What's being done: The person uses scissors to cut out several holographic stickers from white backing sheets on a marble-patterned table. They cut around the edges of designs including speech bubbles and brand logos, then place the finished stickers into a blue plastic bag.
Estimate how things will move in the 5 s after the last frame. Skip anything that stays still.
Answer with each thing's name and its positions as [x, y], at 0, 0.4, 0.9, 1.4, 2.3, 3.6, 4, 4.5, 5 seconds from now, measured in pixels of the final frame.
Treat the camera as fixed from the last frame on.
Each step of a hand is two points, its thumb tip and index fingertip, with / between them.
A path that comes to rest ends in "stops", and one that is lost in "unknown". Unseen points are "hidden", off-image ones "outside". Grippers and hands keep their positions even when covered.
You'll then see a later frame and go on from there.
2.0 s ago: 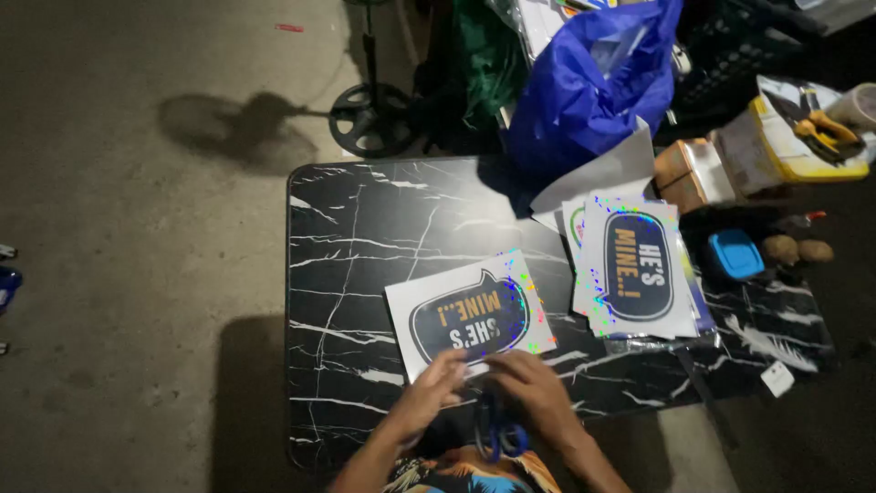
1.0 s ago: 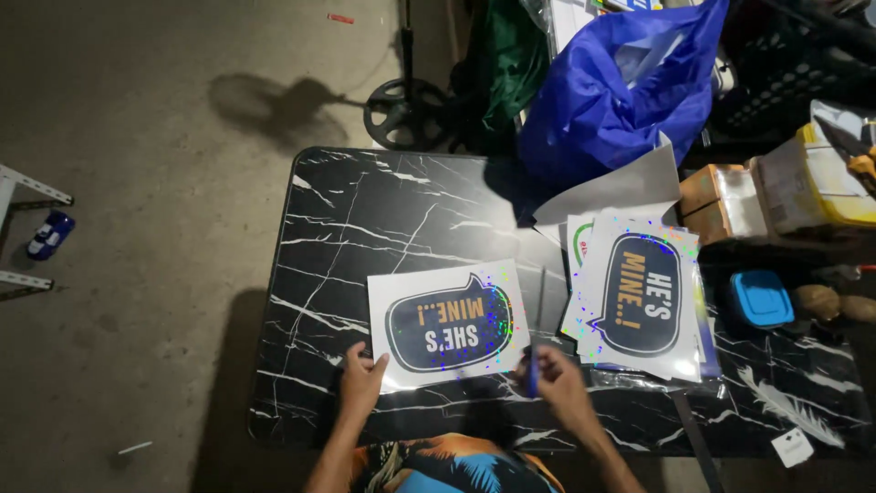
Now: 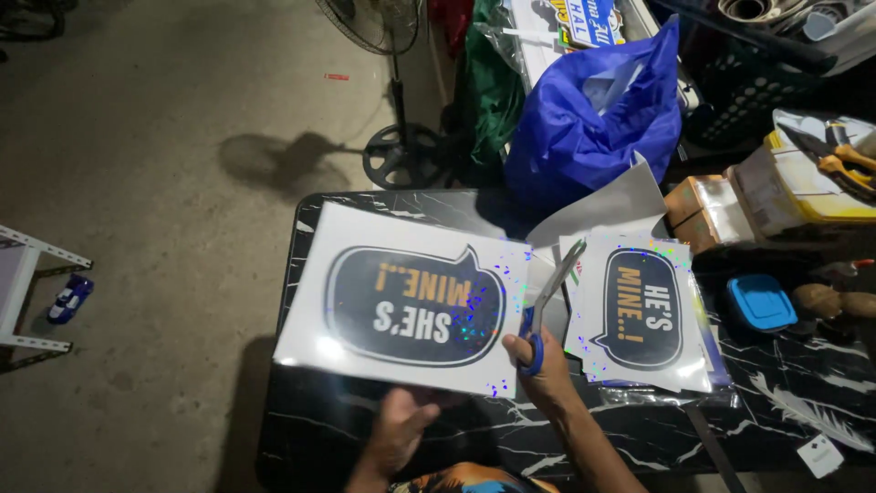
blue-handled scissors: [538, 312] [545, 313] [486, 402] [498, 390] [507, 378] [519, 361] [527, 347] [526, 335] [534, 328]
"SHE'S MINE" holographic sticker sheet: [408, 301] [371, 306] [320, 300] [336, 302] [375, 313] [399, 330] [418, 329] [428, 321] [398, 325]
left hand: [433, 405]/[445, 365] [435, 357]/[444, 344] [421, 328]/[441, 314] [439, 334]/[453, 318] [461, 352]/[467, 359] [463, 383]/[466, 397] [470, 391]/[470, 412] [466, 391]/[465, 414] [387, 400]/[396, 386]
right hand: [509, 338]/[514, 336] [508, 334]/[518, 327] [470, 443]/[476, 425] [477, 421]/[481, 401] [486, 402]/[491, 401] [493, 375]/[490, 373] [499, 359]/[499, 368] [507, 344]/[500, 352] [519, 339]/[508, 340]

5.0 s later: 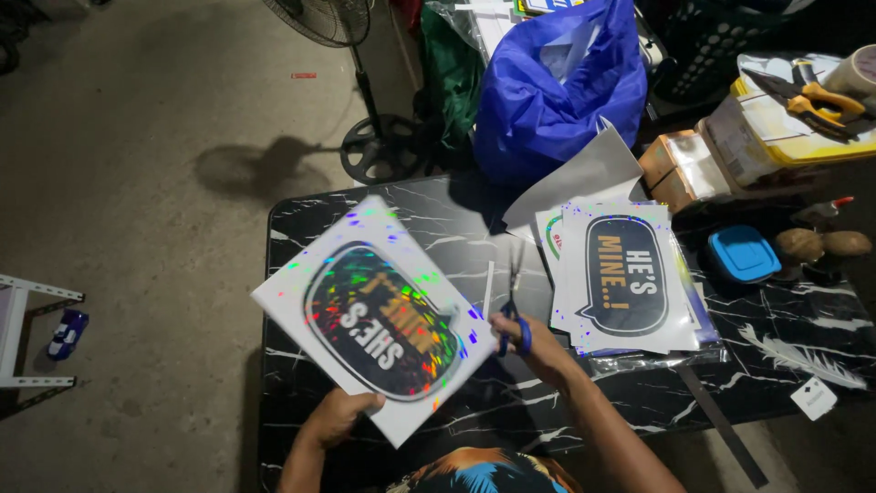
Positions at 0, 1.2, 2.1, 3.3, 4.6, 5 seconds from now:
blue-handled scissors: [513, 305] [472, 381] [477, 372] [494, 347] [511, 319] [522, 296]
"SHE'S MINE" holographic sticker sheet: [379, 322] [331, 248] [350, 251] [398, 280] [425, 307] [438, 317]
left hand: [378, 397]/[388, 382] [403, 316]/[419, 304] [420, 323]/[433, 329] [449, 358]/[455, 363] [458, 394]/[461, 406] [460, 406]/[462, 414]
right hand: [499, 319]/[490, 321] [458, 422]/[463, 405] [461, 402]/[471, 405] [468, 362]/[469, 368] [484, 328]/[479, 324] [497, 307]/[489, 311]

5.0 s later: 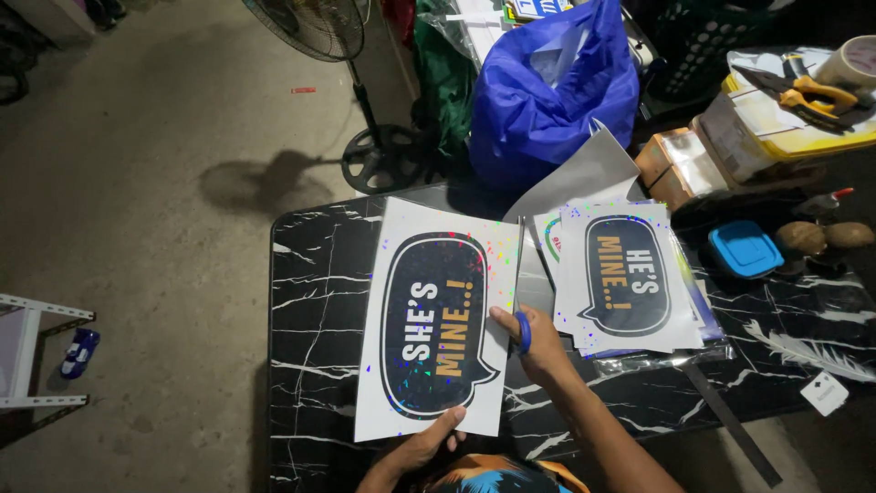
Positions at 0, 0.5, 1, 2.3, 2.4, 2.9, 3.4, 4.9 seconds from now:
blue-handled scissors: [519, 299] [529, 296] [497, 311] [475, 370] [475, 370] [474, 366] [482, 353] [505, 317]
"SHE'S MINE" holographic sticker sheet: [438, 322] [400, 337] [359, 306] [319, 289] [317, 289] [318, 288] [345, 298] [398, 320]
left hand: [461, 410]/[464, 418] [359, 405]/[372, 381] [440, 364]/[447, 344] [416, 319]/[419, 313] [415, 319]/[418, 313] [416, 318]/[420, 310] [435, 336]/[441, 344] [464, 371]/[467, 386]
right hand: [495, 310]/[487, 314] [511, 311]/[505, 311] [470, 337]/[475, 327] [454, 403]/[461, 389] [454, 404]/[460, 390] [456, 394]/[466, 398] [460, 377]/[465, 378] [480, 332]/[479, 339]

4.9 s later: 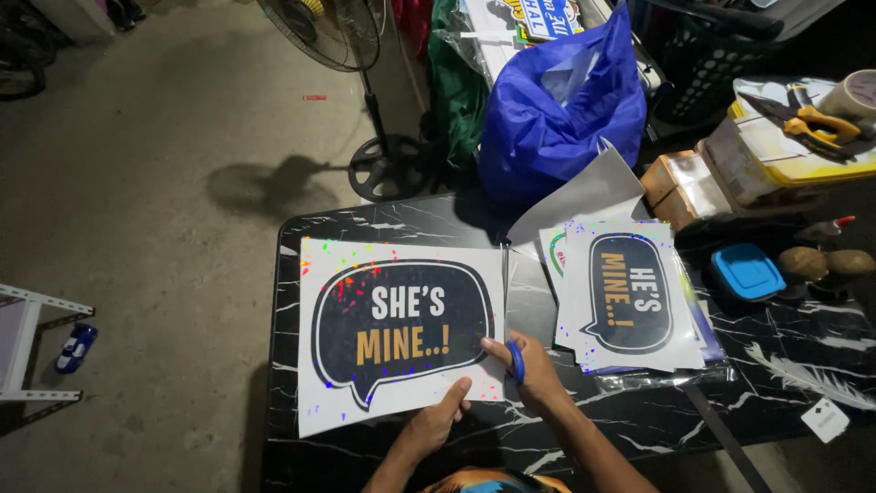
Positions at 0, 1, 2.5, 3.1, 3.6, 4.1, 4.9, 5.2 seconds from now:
blue-handled scissors: [509, 329] [519, 318] [475, 380] [482, 362] [494, 350] [505, 339] [514, 326] [523, 314]
"SHE'S MINE" holographic sticker sheet: [402, 327] [416, 300] [343, 249] [375, 269] [398, 286] [420, 302] [437, 324] [445, 333]
left hand: [467, 381]/[469, 396] [349, 369]/[391, 350] [419, 331]/[428, 323] [438, 346]/[444, 356] [450, 365]/[455, 369] [461, 387]/[465, 395] [465, 409]/[468, 419] [468, 419]/[472, 431]
right hand: [485, 342]/[483, 349] [496, 346]/[501, 338] [459, 409]/[467, 413] [461, 387]/[470, 394] [469, 367]/[466, 364] [479, 352]/[471, 345] [487, 337]/[482, 335] [498, 326]/[495, 328]

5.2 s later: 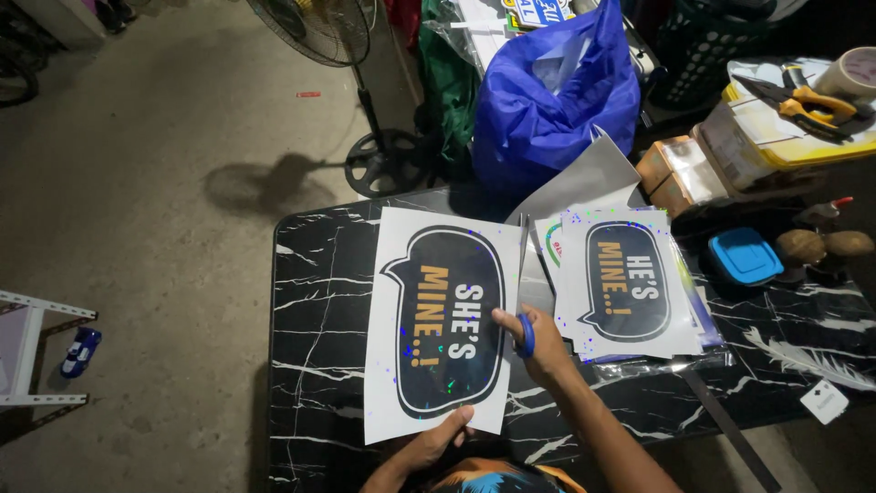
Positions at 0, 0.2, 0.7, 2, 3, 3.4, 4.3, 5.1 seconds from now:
blue-handled scissors: [521, 301] [524, 296] [523, 302] [515, 380] [577, 323] [617, 287] [483, 346] [471, 376]
"SHE'S MINE" holographic sticker sheet: hidden [447, 319] [402, 306] [327, 271] [287, 257] stops
"HE'S MINE" holographic sticker sheet: [626, 281] [626, 281] [626, 281] [626, 281] [611, 275] [616, 262] [354, 296] [274, 310]
left hand: [468, 407]/[473, 419] [470, 408]/[473, 421] [445, 397]/[455, 416] [348, 325]/[346, 319] [400, 384]/[410, 387] [416, 372]/[426, 370] [415, 345]/[429, 337] [376, 337]/[387, 319]
right hand: [496, 314]/[493, 316] [503, 308]/[497, 314] [509, 309]/[509, 321] [542, 399]/[532, 373] [583, 351]/[596, 329] [625, 309]/[636, 288] [499, 363]/[494, 330] [455, 411]/[466, 399]

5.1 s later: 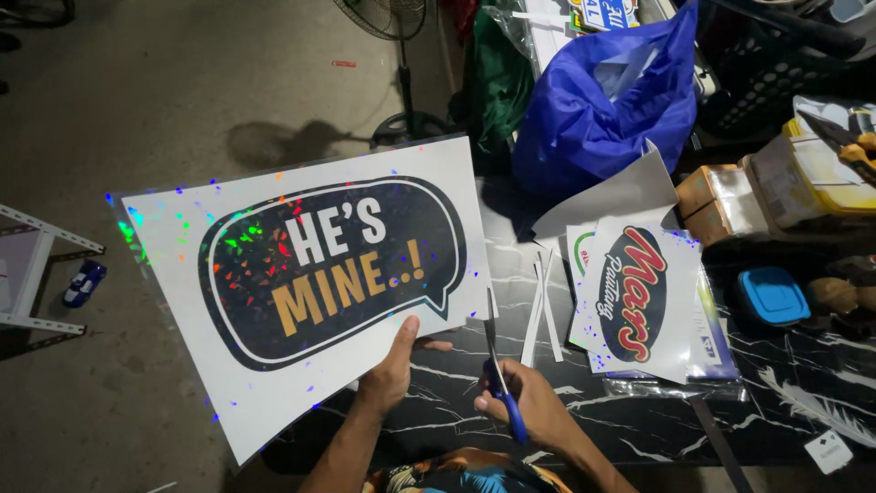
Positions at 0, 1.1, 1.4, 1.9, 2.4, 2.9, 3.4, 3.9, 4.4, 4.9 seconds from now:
blue-handled scissors: [495, 370] [502, 364] [509, 351] [510, 351] [525, 335] [556, 316] [556, 300] [536, 310] [532, 305] [488, 369]
"HE'S MINE" holographic sticker sheet: [326, 274] [322, 279] [352, 289] [351, 291] [387, 295] [429, 301] [452, 288] [429, 305] [414, 252] [362, 208]
left hand: [413, 317]/[424, 300] [417, 320]/[432, 323] [429, 335]/[445, 344] [431, 338]/[443, 350] [450, 345]/[458, 350] [474, 358]/[481, 376] [474, 355]/[482, 367] [393, 358]/[406, 349] [474, 356]/[470, 338] [428, 307]/[449, 302]
right hand: [476, 403]/[487, 391] [483, 396]/[489, 387] [484, 379]/[490, 365] [483, 372]/[489, 368] [494, 350]/[500, 354] [528, 330]/[522, 324] [537, 308]/[537, 321] [516, 337]/[519, 335] [496, 329]/[500, 311] [470, 407]/[477, 391]

